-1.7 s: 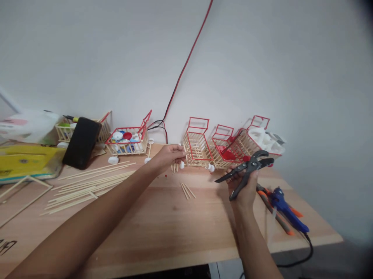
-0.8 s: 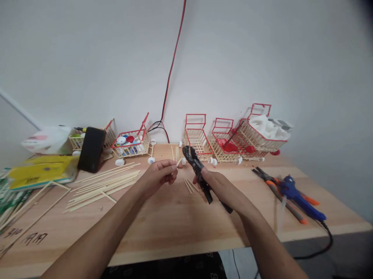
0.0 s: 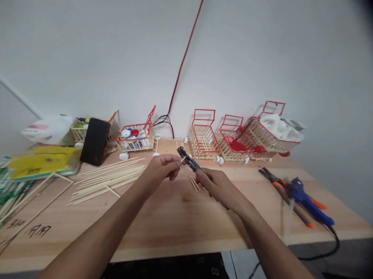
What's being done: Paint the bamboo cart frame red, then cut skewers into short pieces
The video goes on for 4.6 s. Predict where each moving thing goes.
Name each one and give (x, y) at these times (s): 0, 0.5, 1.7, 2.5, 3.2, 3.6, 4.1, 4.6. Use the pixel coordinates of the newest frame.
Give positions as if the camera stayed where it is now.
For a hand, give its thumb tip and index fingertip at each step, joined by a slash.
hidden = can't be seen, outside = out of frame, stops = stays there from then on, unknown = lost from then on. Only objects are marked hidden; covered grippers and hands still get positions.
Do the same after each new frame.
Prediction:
black cutting pliers: (192, 164) (196, 165) (210, 189) (223, 177) (233, 165) (233, 169) (234, 169) (202, 158)
short bamboo stick: (182, 161) (182, 163) (200, 185) (196, 183) hidden hidden hidden (192, 177)
short bamboo stick: (192, 183) (192, 183) hidden hidden hidden (194, 182) (192, 178) (194, 173)
left hand: (183, 164)/(185, 168) (178, 155)/(183, 166) (200, 190)/(197, 199) (202, 184)/(203, 184) (195, 186)/(194, 189) (192, 185)/(189, 189) (186, 178)/(186, 181) (196, 177)/(197, 180)
right hand: (196, 171)/(199, 185) (198, 174)/(205, 188) (214, 200)/(218, 212) (229, 187)/(232, 210) (241, 168)/(222, 178) (241, 173)/(222, 184) (241, 175)/(222, 185) (195, 170)/(195, 173)

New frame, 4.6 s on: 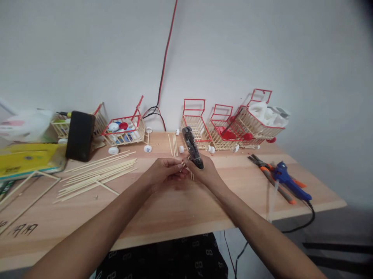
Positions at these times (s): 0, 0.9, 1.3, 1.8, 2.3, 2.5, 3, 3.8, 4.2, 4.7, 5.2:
black cutting pliers: (192, 147) (190, 147) (191, 147) (191, 148) (187, 152) (185, 153) (195, 147) (198, 145) (198, 145) (194, 147) (205, 154)
short bamboo stick: (185, 162) (183, 163) hidden hidden hidden hidden (188, 170) (189, 168) (189, 168) (185, 171) (186, 163)
left hand: (186, 166)/(188, 168) (185, 167)/(183, 174) (180, 171)/(181, 175) (175, 170)/(178, 173) (182, 173)/(183, 177) (183, 175)/(183, 178) (184, 175)/(185, 179) (188, 175)/(192, 176) (187, 175)/(190, 177) (188, 166)/(187, 170) (188, 169)/(186, 174)
right hand: (185, 159)/(186, 162) (181, 160)/(183, 162) (185, 160)/(182, 157) (186, 160)/(184, 158) (184, 165)/(184, 165) (184, 167)/(184, 168) (187, 161)/(194, 165) (188, 157)/(194, 165) (188, 158)/(193, 165) (186, 160)/(190, 165) (197, 165)/(198, 170)

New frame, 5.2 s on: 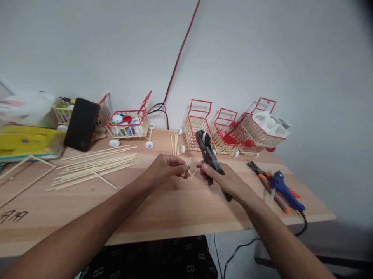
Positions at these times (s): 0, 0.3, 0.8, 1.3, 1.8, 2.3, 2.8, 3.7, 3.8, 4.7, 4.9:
black cutting pliers: (209, 155) (208, 175) (204, 176) (203, 176) (202, 177) (200, 175) (211, 167) (239, 145) (243, 144) (240, 144) (244, 143)
short bamboo stick: (188, 164) (191, 169) (191, 173) (190, 173) (189, 174) (188, 174) (185, 176) hidden hidden (188, 172) (187, 170)
short bamboo stick: (189, 163) (193, 167) (192, 172) (192, 172) (191, 173) (189, 173) (186, 177) hidden hidden hidden hidden
left hand: (191, 168)/(188, 173) (195, 173)/(192, 178) (195, 178)/(194, 181) (193, 179)/(191, 182) (192, 178)/(190, 183) (192, 178)/(189, 182) (192, 173)/(188, 175) (189, 169)/(185, 171) (190, 170)/(186, 170) (196, 170)/(190, 173) (193, 168)/(189, 173)
right hand: (201, 165)/(199, 171) (212, 185)/(213, 198) (207, 186)/(208, 197) (205, 185)/(211, 197) (203, 185)/(214, 199) (201, 184)/(216, 197) (214, 173)/(221, 194) (242, 150)/(221, 161) (247, 150)/(224, 160) stops

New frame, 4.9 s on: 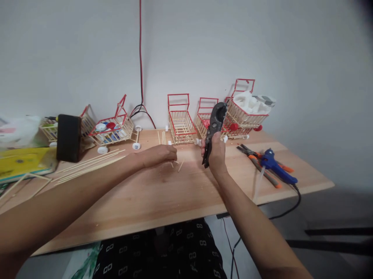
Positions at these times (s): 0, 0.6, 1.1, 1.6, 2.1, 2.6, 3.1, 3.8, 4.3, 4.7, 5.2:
black cutting pliers: (215, 128) (213, 128) (212, 128) (212, 128) (205, 131) (176, 143) (177, 143) (183, 141) (184, 140) (185, 140) (189, 137)
short bamboo stick: (172, 164) (171, 158) (170, 153) (169, 156) (170, 155) (172, 164) (174, 164) (177, 163) (175, 158) (177, 161) (178, 158)
short bamboo stick: hidden hidden (171, 154) hidden hidden hidden hidden hidden (174, 157) (172, 153) (164, 161)
short bamboo stick: (177, 162) (174, 159) (172, 156) (173, 159) (173, 162) (174, 165) (176, 165) (178, 164) (177, 158) (179, 161) (180, 158)
left hand: (177, 161)/(175, 166) (172, 159)/(171, 163) (175, 156)/(173, 155) (173, 159)/(171, 161) (173, 158)/(170, 161) (176, 164)/(173, 164) (178, 166)/(169, 157) (180, 168)/(182, 168) (179, 165)/(179, 167) (177, 159)/(180, 165) (162, 167)/(154, 171)
right hand: (218, 132)/(202, 147) (217, 133)/(202, 146) (215, 133)/(201, 147) (214, 134)/(200, 148) (205, 134)/(195, 148) (172, 157)/(174, 158) (173, 158)/(176, 160) (177, 154)/(183, 158) (177, 151)/(184, 158) (178, 153)/(184, 158) (180, 149)/(186, 156)

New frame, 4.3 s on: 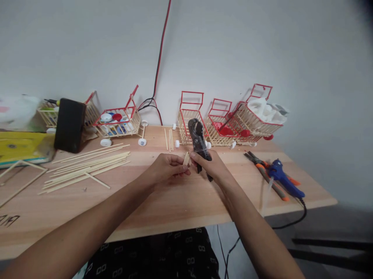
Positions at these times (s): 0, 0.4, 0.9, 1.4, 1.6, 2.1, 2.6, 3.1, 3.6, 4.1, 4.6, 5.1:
black cutting pliers: (198, 142) (199, 142) (204, 140) (201, 141) (200, 142) (200, 142) (194, 142) (207, 166) (205, 166) (204, 168) stops
short bamboo stick: (186, 160) (187, 163) (190, 160) (188, 163) (189, 163) (189, 164) (184, 163) (188, 162) (189, 164) (189, 166) stops
short bamboo stick: (185, 159) (183, 154) (172, 162) hidden hidden hidden hidden hidden hidden hidden hidden hidden
short bamboo stick: (188, 160) (189, 164) (191, 160) (190, 164) (190, 164) (190, 165) (190, 163) (190, 160) (191, 164) (191, 165) (191, 167) (190, 168)
left hand: (191, 168)/(189, 170) (190, 162)/(190, 167) (169, 168)/(161, 170) (188, 170)/(189, 172) (187, 171)/(188, 172) (189, 172)/(188, 174) (190, 165)/(188, 174) (193, 169)/(190, 176) (193, 173)/(191, 178) (194, 174)/(191, 179) (196, 176)/(190, 183) (194, 177)/(190, 183)
right hand: (190, 153)/(195, 161) (190, 155)/(195, 161) (193, 151)/(197, 159) (191, 154)/(194, 162) (190, 154)/(195, 163) (190, 155)/(195, 162) (186, 155)/(191, 161) (209, 177)/(211, 186) (206, 176)/(214, 190) (205, 177)/(214, 190) (205, 179)/(216, 189) (204, 179)/(218, 190)

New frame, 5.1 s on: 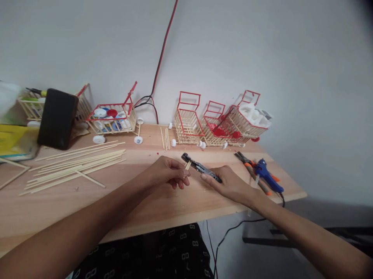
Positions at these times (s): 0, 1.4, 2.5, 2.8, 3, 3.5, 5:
black cutting pliers: (199, 167) (209, 138) (216, 136) (205, 140) stops
short bamboo stick: (187, 166) hidden hidden (191, 150) (193, 156) (193, 155) (193, 159)
short bamboo stick: (189, 166) (167, 163) hidden hidden hidden hidden hidden
short bamboo stick: hidden (185, 167) (190, 154) (191, 150) (192, 152) (193, 156) (193, 160)
left hand: (193, 174)/(188, 180) (162, 158)/(161, 163) (181, 163)/(182, 166) (197, 155)/(190, 159) (200, 156)/(194, 161) (193, 164)/(193, 165) (196, 160)/(196, 168)
right hand: (201, 176)/(214, 186) (213, 140)/(201, 154) (218, 138)/(205, 151) (197, 146)/(197, 156) (195, 148)/(196, 157) (196, 147)/(194, 158) (194, 150)/(196, 161)

